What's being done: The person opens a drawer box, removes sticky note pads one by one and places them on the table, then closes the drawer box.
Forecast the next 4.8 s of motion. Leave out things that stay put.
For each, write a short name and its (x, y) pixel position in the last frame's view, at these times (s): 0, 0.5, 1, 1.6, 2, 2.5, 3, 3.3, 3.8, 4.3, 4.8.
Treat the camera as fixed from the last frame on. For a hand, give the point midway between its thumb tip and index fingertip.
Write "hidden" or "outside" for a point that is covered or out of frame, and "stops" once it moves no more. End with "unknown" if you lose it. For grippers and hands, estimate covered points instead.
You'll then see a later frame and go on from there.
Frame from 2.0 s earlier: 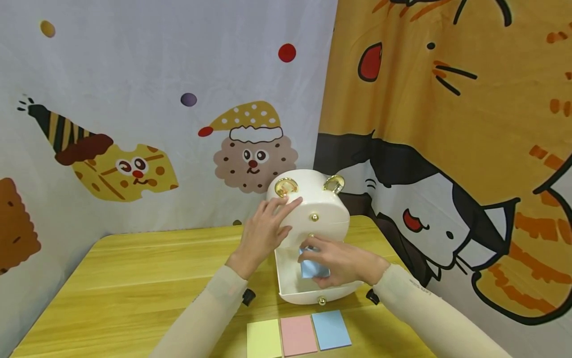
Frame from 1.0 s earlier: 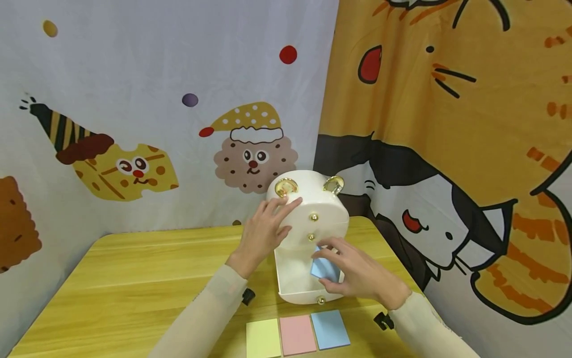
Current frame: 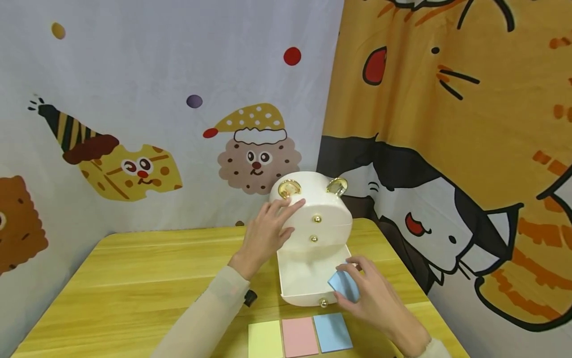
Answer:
blue sticky note pad: (345, 284) (352, 293) (354, 301) (360, 310) (363, 317) (361, 319) stops
right hand: (339, 284) (345, 292) (349, 299) (358, 310) (360, 318) (357, 316) (355, 314) (351, 313) (343, 309) (325, 306) (318, 308)

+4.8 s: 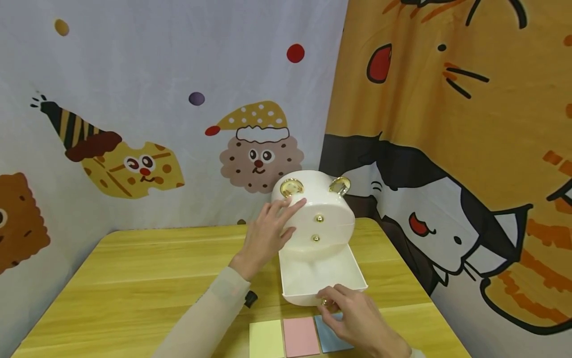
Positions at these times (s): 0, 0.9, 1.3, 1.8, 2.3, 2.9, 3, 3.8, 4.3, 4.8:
white drawer with gold knob: (322, 279) (322, 280) (322, 280) (322, 281) (321, 280) (321, 275) (321, 274) (319, 269) (318, 265) (317, 260)
right hand: (320, 308) (319, 311) (320, 313) (321, 313) (323, 311) (323, 303) (323, 302) (321, 293) (320, 286) (317, 278)

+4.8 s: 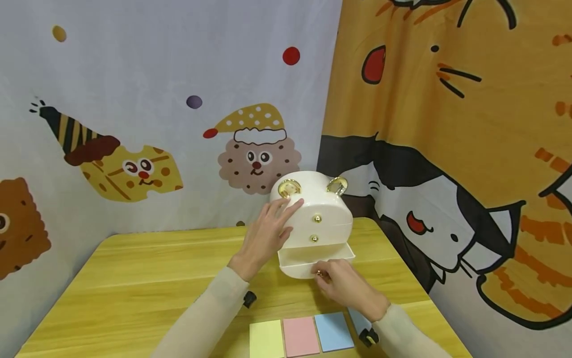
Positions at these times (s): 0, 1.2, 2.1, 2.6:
right hand: (316, 278) (311, 262) stops

